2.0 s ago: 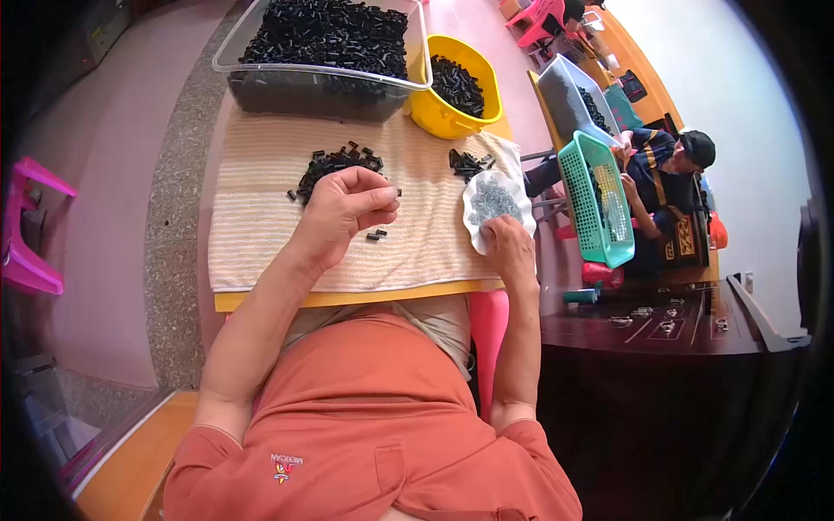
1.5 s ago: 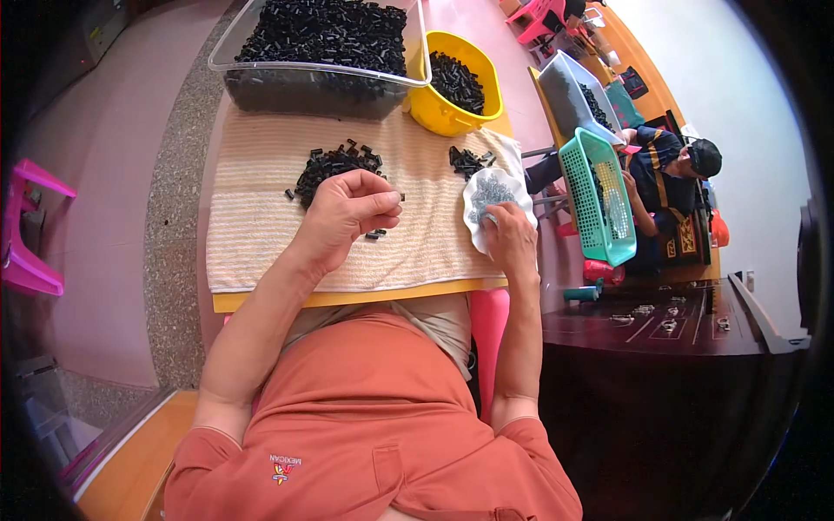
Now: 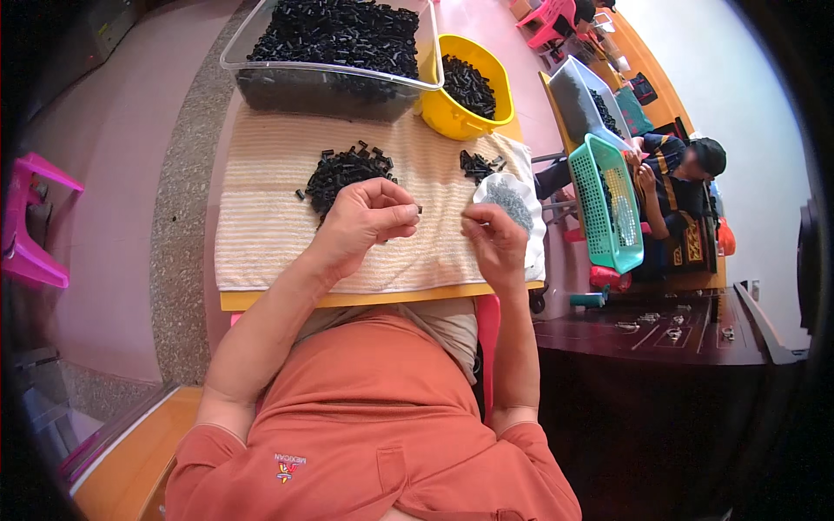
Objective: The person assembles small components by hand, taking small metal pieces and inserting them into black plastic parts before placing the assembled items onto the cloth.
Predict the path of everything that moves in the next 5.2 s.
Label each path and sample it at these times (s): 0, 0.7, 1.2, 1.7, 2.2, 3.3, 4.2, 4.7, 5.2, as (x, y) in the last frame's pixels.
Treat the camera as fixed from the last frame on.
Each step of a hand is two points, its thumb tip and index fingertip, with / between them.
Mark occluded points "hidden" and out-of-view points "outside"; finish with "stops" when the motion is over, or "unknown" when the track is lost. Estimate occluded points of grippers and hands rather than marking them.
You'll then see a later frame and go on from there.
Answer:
tiny metal spring: (463, 215) (429, 215) (430, 218) hidden hidden (422, 216) (425, 210) hidden hidden
left hand: (412, 207)/(408, 203) (421, 221)/(422, 216) (419, 222)/(427, 216) (423, 215)/(425, 220) (421, 214)/(424, 223) (415, 215)/(415, 215) (415, 215)/(415, 216) (415, 207)/(415, 208) (411, 223)/(409, 215)
right hand: (465, 223)/(467, 215) (430, 221)/(435, 213) (435, 222)/(437, 214) (432, 223)/(433, 215) (429, 226)/(432, 215) (428, 220)/(423, 214) (430, 213)/(420, 215) (432, 214)/(427, 215) (438, 210)/(435, 211)

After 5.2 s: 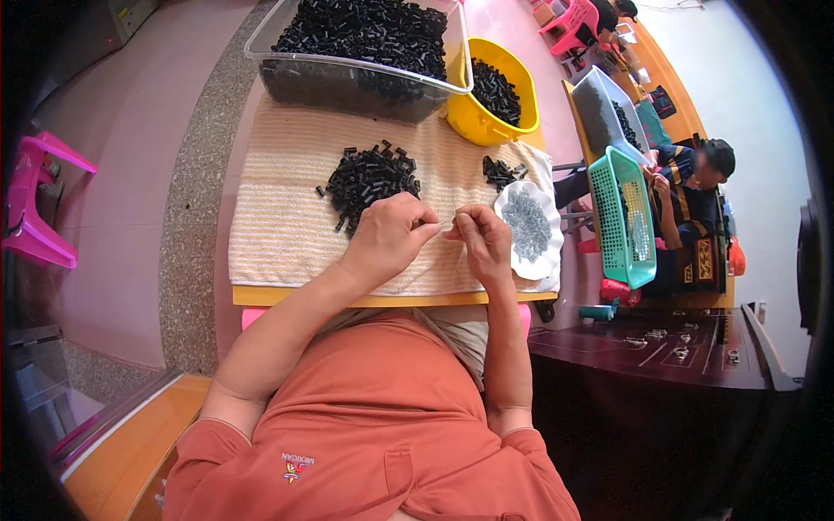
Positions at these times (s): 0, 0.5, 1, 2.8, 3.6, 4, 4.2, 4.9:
small black plastic part: hidden hidden hidden (446, 228) (445, 246) (441, 221) (433, 206) (429, 200)
left hand: (432, 227)/(431, 219) (434, 227)/(428, 221) (439, 221)/(433, 220) (440, 228)/(436, 216) (443, 250)/(437, 234) (439, 228)/(429, 217) (429, 212)/(418, 204) (428, 208)/(416, 200)
right hand: (459, 215)/(455, 216) (461, 219)/(455, 220) (450, 224)/(446, 224) (454, 234)/(453, 228) (452, 249)/(448, 245) (451, 237)/(447, 221) (449, 225)/(445, 210) (462, 218)/(456, 205)

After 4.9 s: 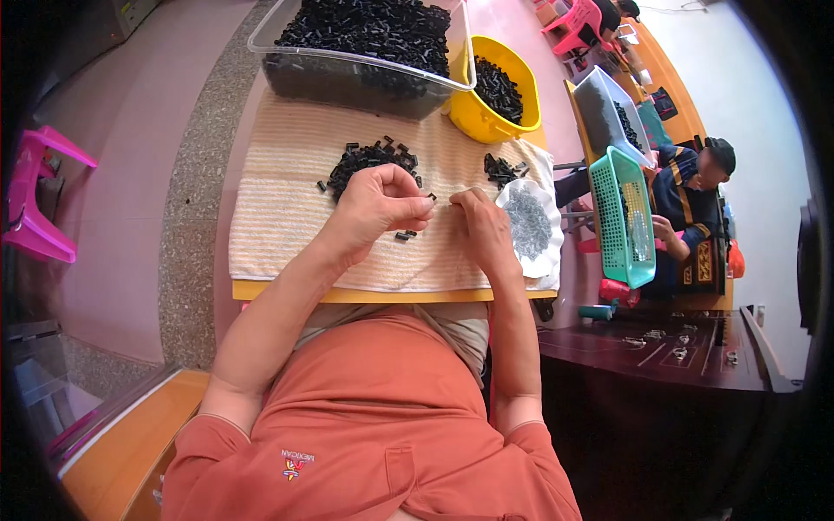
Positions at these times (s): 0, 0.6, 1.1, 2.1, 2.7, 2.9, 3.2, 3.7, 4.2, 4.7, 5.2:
small black plastic part: (431, 197) (430, 193) (424, 185) (411, 170) (411, 176) (410, 176) (410, 175) (407, 175) (409, 176) (418, 177) (427, 191)
small black plastic part: hidden hidden hidden hidden hidden hidden hidden (428, 182) (438, 187) (440, 193) (443, 200)
right hand: (463, 215)/(457, 202) (435, 244)/(430, 234) (454, 234)/(451, 226) (436, 182)/(429, 171) (435, 184)/(433, 176) (430, 191)/(430, 182) (422, 194)/(423, 185) (435, 188)/(429, 177) (439, 191)/(437, 185) (441, 199)/(439, 191) (447, 207)/(445, 195)

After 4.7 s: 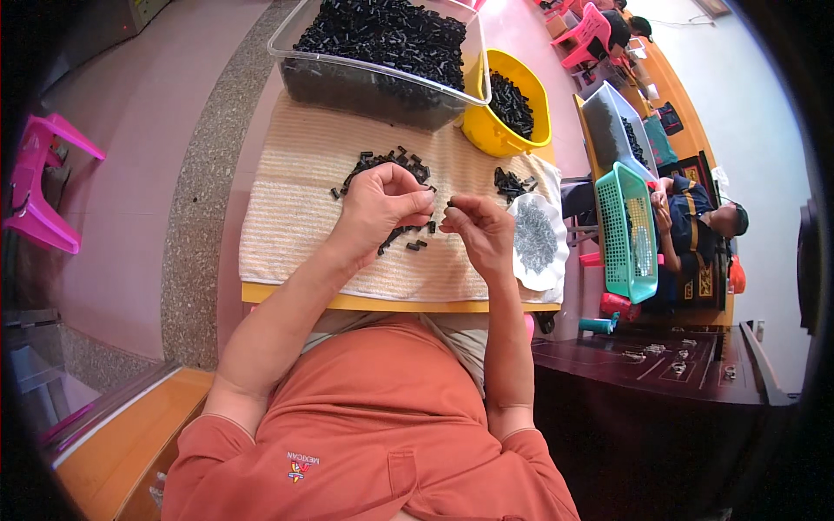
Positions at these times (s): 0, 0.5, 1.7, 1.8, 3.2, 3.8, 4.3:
small black plastic part: (431, 189) (439, 203) (446, 238) (447, 238) (452, 230) (456, 223) hidden
small black plastic part: (451, 204) (453, 212) (451, 239) (451, 240) (456, 229) (459, 221) hidden
left hand: (429, 192)/(418, 191) (437, 207)/(427, 203) (442, 237)/(436, 219) (443, 238)/(437, 221) (448, 232)/(436, 215) (450, 229)/(437, 215) (436, 199)/(426, 196)
right hand: (452, 211)/(449, 202) (458, 219)/(456, 207) (456, 245)/(451, 235) (456, 246)/(451, 236) (442, 240)/(466, 218) (455, 231)/(469, 212) (543, 128)/(554, 117)

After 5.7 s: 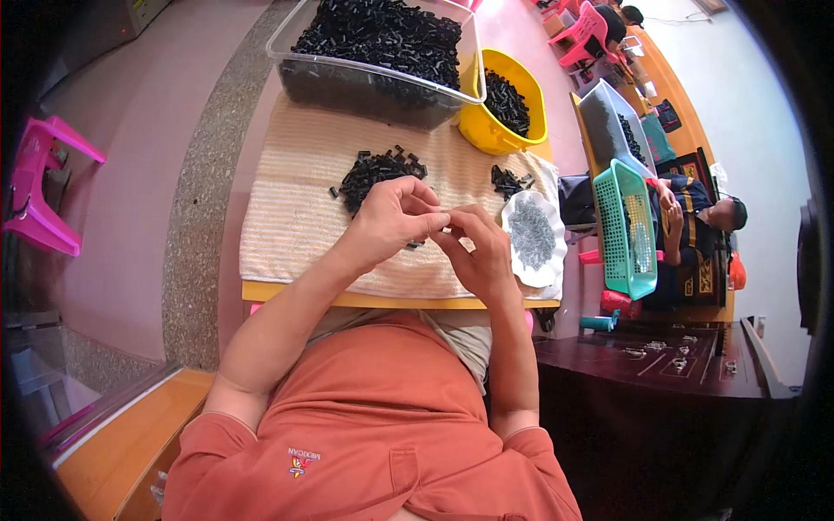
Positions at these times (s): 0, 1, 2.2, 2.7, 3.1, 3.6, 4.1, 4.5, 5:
left hand: (445, 216)/(436, 208) (452, 223)/(449, 221) (443, 208)/(445, 200) (441, 209)/(442, 203) (445, 214)/(445, 209) (452, 226)/(450, 217) (453, 233)/(449, 223) (452, 230)/(447, 220) (438, 200)/(433, 196)
right hand: (439, 234)/(446, 216) (459, 229)/(461, 220) (471, 230)/(475, 220) (462, 226)/(459, 211) (470, 214)/(466, 207) (461, 224)/(462, 219) (462, 226)/(460, 225) (458, 236)/(454, 227) (446, 233)/(446, 214)

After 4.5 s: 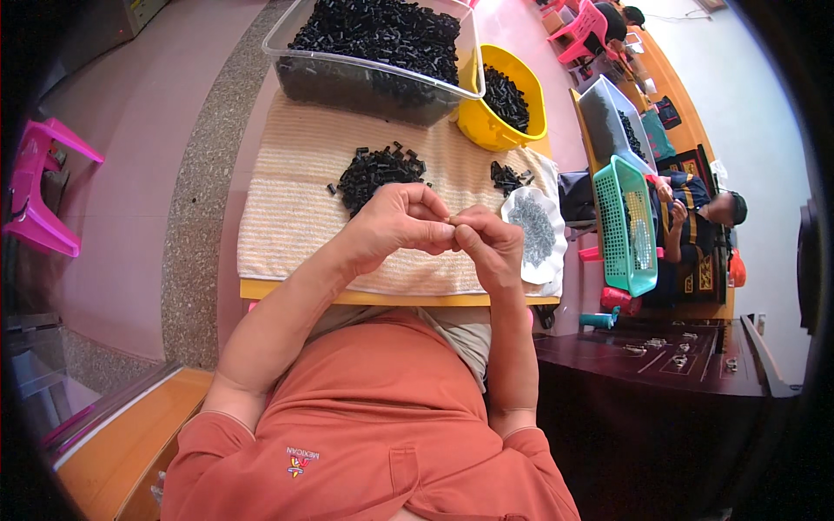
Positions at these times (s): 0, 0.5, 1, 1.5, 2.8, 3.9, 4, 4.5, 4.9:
small black plastic part: (418, 237) (418, 237) (416, 236) (461, 220) (458, 230) (454, 247) (456, 240) (457, 235) (451, 234)
left hand: (450, 227)/(446, 217) (437, 197)/(431, 192) (435, 194)/(429, 190) (440, 207)/(433, 203) (449, 235)/(443, 227) (450, 253)/(444, 239) (449, 249)/(443, 236) (449, 240)/(441, 227) (448, 240)/(441, 230)
right hand: (457, 232)/(452, 224) (445, 230)/(445, 210) (431, 243)/(417, 224) (459, 225)/(460, 214) (458, 233)/(459, 228) (454, 254)/(455, 250) (453, 252)/(454, 240) (441, 246)/(460, 226) (441, 246)/(455, 230)

